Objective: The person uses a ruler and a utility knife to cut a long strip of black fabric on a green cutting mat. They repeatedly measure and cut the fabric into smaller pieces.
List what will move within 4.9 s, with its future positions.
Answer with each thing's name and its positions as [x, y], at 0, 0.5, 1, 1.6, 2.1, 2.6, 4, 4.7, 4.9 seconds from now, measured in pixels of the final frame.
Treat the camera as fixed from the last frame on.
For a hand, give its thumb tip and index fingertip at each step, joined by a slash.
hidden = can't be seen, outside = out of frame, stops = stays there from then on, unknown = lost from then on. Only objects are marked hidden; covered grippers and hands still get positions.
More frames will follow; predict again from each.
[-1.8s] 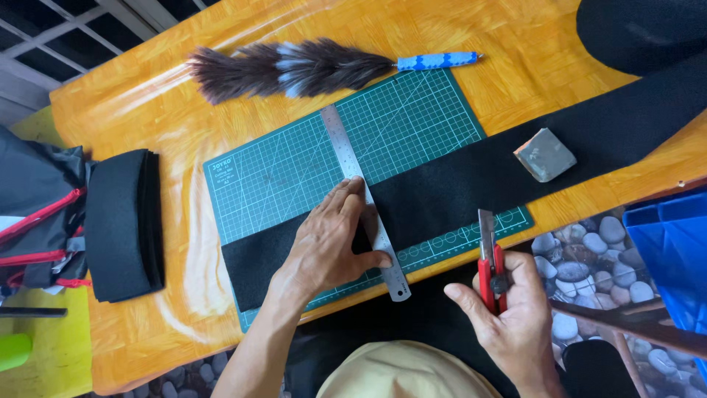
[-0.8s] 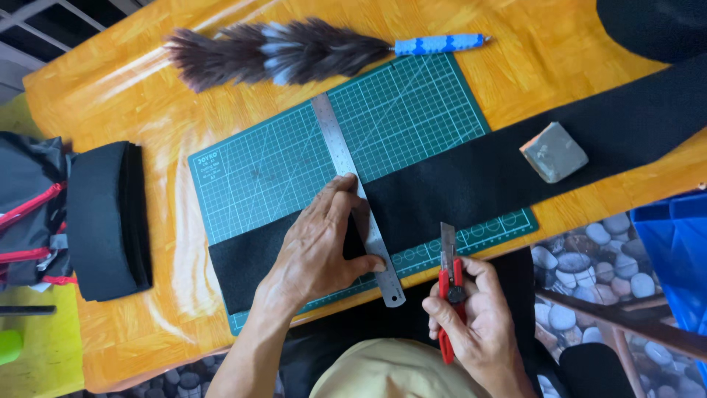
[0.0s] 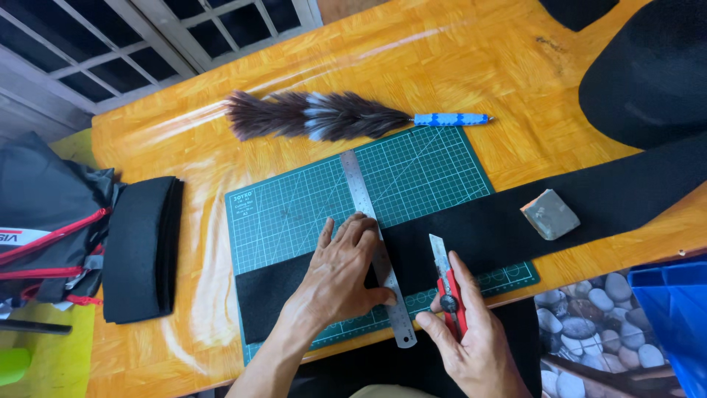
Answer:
red utility knife: [447, 290] [439, 279] [404, 260] [389, 257] [378, 256] [377, 258] [377, 259] [376, 265] [377, 267]
left hand: [393, 304]/[376, 248] [392, 305]/[374, 238] [393, 308]/[376, 239] [393, 306]/[375, 241] [387, 295]/[375, 232] [389, 296]/[375, 235] stops
right hand: [422, 318]/[452, 255] [433, 307]/[440, 253] [405, 285]/[406, 240] [392, 287]/[394, 241] [386, 287]/[381, 236] [381, 286]/[377, 236] [378, 290]/[379, 241] [376, 293]/[378, 247] [376, 295]/[378, 249]

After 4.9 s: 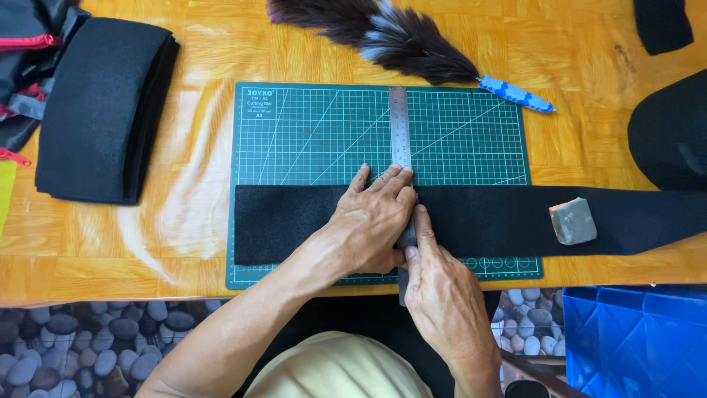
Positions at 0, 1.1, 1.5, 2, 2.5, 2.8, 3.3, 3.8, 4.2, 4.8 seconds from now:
red utility knife: [416, 223] [417, 233] [417, 238] [416, 242] [416, 246] [418, 249] [421, 253] [420, 245] [421, 246] [423, 253]
right hand: [410, 252]/[421, 205] [409, 262]/[421, 215] [411, 269]/[421, 218] [411, 271]/[420, 223] [408, 277]/[419, 228] [409, 282]/[420, 230] [413, 290]/[424, 239] [412, 291]/[424, 239] [411, 290]/[422, 240] [415, 297]/[428, 247]

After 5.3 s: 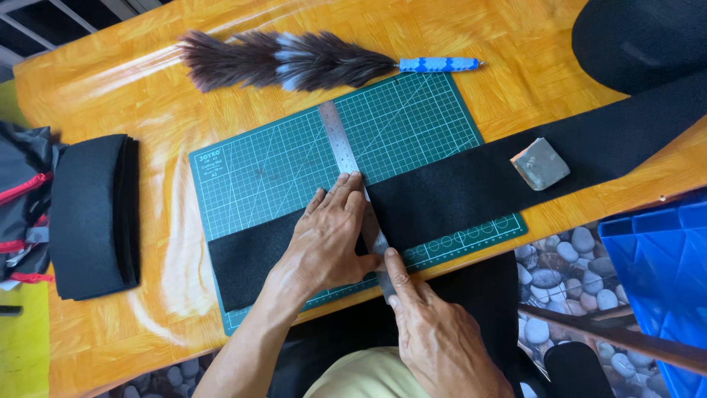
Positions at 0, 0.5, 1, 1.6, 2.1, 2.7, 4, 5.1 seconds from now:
red utility knife: [387, 258] [390, 263] [393, 269] [395, 274] [399, 282] [483, 260] [382, 215] [370, 214]
right hand: [391, 306]/[390, 251] [394, 313]/[392, 258] [397, 320]/[394, 263] [399, 327]/[397, 270] [403, 338]/[401, 279] [460, 285]/[501, 229] [386, 239]/[384, 191] [375, 247]/[374, 197]

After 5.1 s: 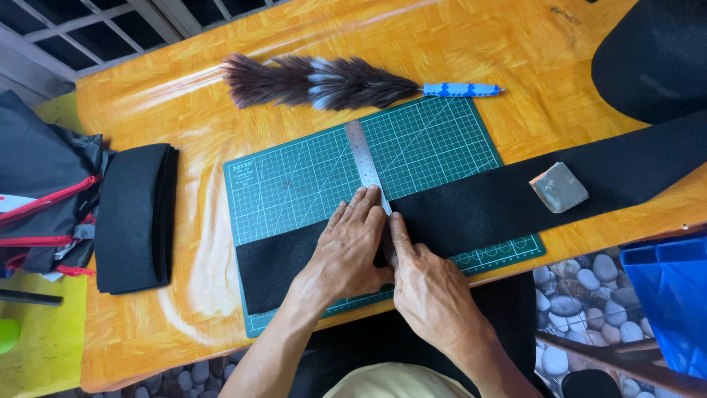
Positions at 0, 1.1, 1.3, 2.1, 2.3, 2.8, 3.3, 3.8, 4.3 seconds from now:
red utility knife: [391, 228] [394, 236] [395, 239] [398, 246] [398, 249] [400, 252] [402, 259] [403, 262] [405, 266]
right hand: [395, 260]/[396, 212] [397, 277]/[398, 227] [398, 280]/[400, 231] [399, 287]/[401, 237] [401, 289]/[403, 241] [401, 296]/[404, 245] [403, 305]/[406, 250] [404, 307]/[407, 253] [408, 315]/[409, 256]

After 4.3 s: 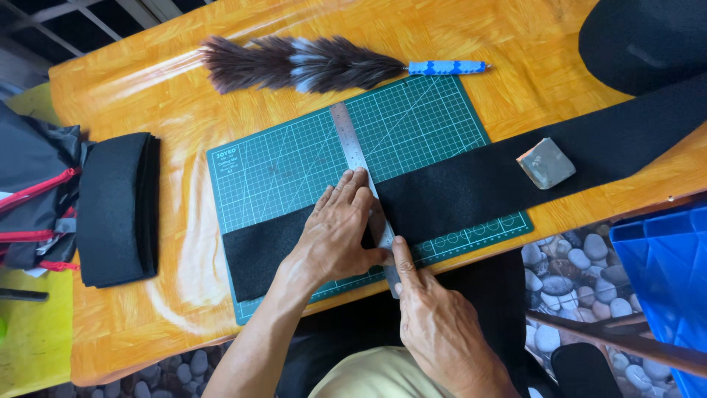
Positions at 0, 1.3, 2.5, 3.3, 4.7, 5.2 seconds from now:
red utility knife: [393, 247] [399, 258] [402, 265] [406, 272] [471, 291] [464, 274]
right hand: [398, 295]/[397, 237] [402, 305]/[404, 249] [405, 314]/[405, 258] [409, 323]/[408, 268] [460, 314]/[481, 261] [456, 295]/[474, 249]

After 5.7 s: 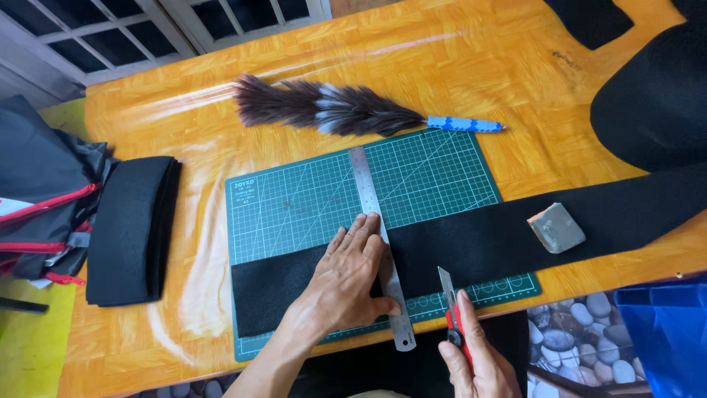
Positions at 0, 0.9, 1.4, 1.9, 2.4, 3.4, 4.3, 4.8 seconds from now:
red utility knife: [454, 318] [395, 259] [389, 252] [388, 251] [387, 255] [390, 269] [395, 278] [398, 286]
right hand: [446, 343]/[465, 297] [392, 284]/[397, 237] [391, 289]/[391, 239] [391, 289]/[392, 239] [390, 296]/[391, 243] [394, 312]/[394, 260] [397, 324]/[398, 270] [399, 334]/[402, 279]

